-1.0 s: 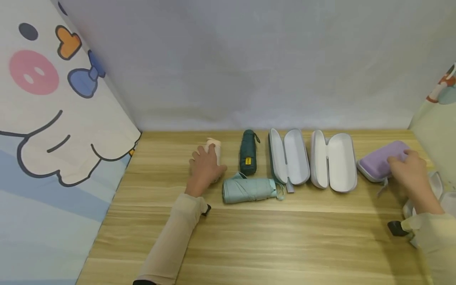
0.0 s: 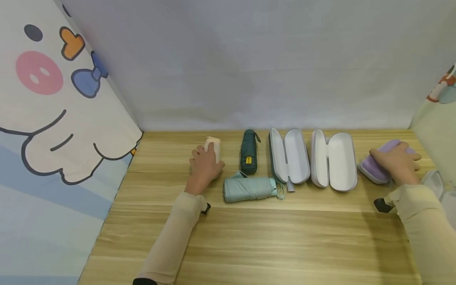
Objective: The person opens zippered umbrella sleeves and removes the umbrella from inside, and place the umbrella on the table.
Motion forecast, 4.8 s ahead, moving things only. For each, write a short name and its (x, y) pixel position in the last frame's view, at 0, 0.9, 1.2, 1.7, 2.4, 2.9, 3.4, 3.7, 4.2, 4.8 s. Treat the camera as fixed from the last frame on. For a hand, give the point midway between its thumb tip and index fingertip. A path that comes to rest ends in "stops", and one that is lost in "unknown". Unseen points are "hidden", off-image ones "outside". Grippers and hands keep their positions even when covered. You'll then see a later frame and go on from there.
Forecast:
purple zippered umbrella case: (386, 161) (382, 163) (378, 167) (366, 181) (331, 200) (306, 216) (291, 231) (280, 238) (267, 237) (267, 234)
left hand: (215, 152) (212, 159) (214, 163) (213, 175) (229, 193) (246, 207) (260, 215) (256, 225) (243, 228) (243, 226)

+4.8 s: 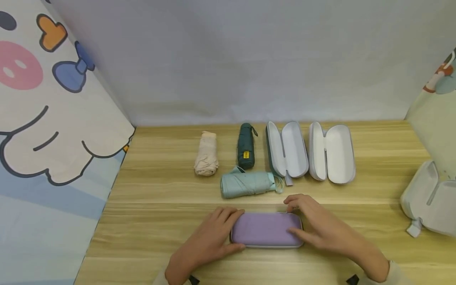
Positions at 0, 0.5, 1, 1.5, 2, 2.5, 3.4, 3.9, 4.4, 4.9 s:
left hand: (242, 223) (251, 222) (251, 226) (251, 228) (251, 228) (249, 225) (248, 222) stops
right hand: (281, 216) (292, 210) (286, 210) (289, 212) (287, 211) (292, 210) (295, 214) (296, 219) (297, 229) (295, 236)

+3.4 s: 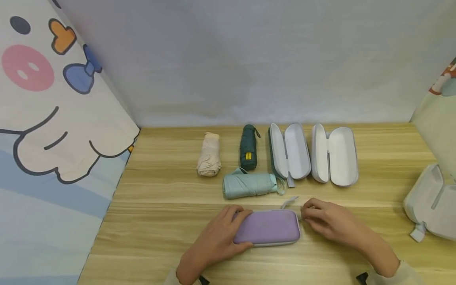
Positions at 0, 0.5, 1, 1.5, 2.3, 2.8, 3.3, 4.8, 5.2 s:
right hand: (296, 216) (298, 221) (298, 231) (296, 237) (294, 241) (293, 241) (292, 243) (270, 245) (267, 245)

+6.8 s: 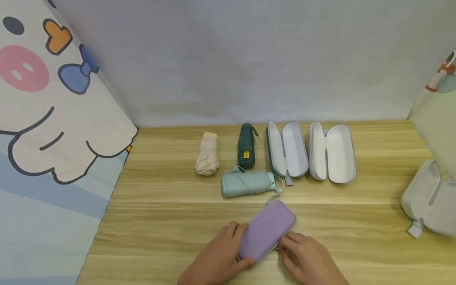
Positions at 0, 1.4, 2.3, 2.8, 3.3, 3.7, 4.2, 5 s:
left hand: (249, 237) (252, 234) (273, 225) (273, 226) (273, 226) (272, 226) stops
right hand: (274, 246) (279, 232) (279, 235) (278, 234) (278, 233) (279, 233) stops

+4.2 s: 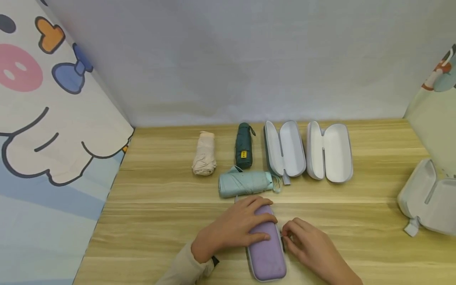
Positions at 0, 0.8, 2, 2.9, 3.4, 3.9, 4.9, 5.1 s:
left hand: (268, 224) (267, 224) (262, 221) (255, 216) (254, 214) (256, 216) (256, 225) (256, 225)
right hand: (278, 232) (280, 233) (279, 238) (287, 236) (303, 230) (282, 233) (283, 233) (286, 234)

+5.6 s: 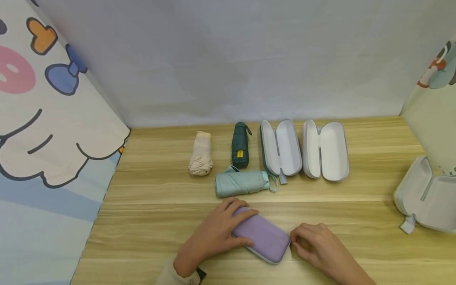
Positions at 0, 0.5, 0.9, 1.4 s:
right hand: (285, 238) (282, 250) (280, 254) (278, 259)

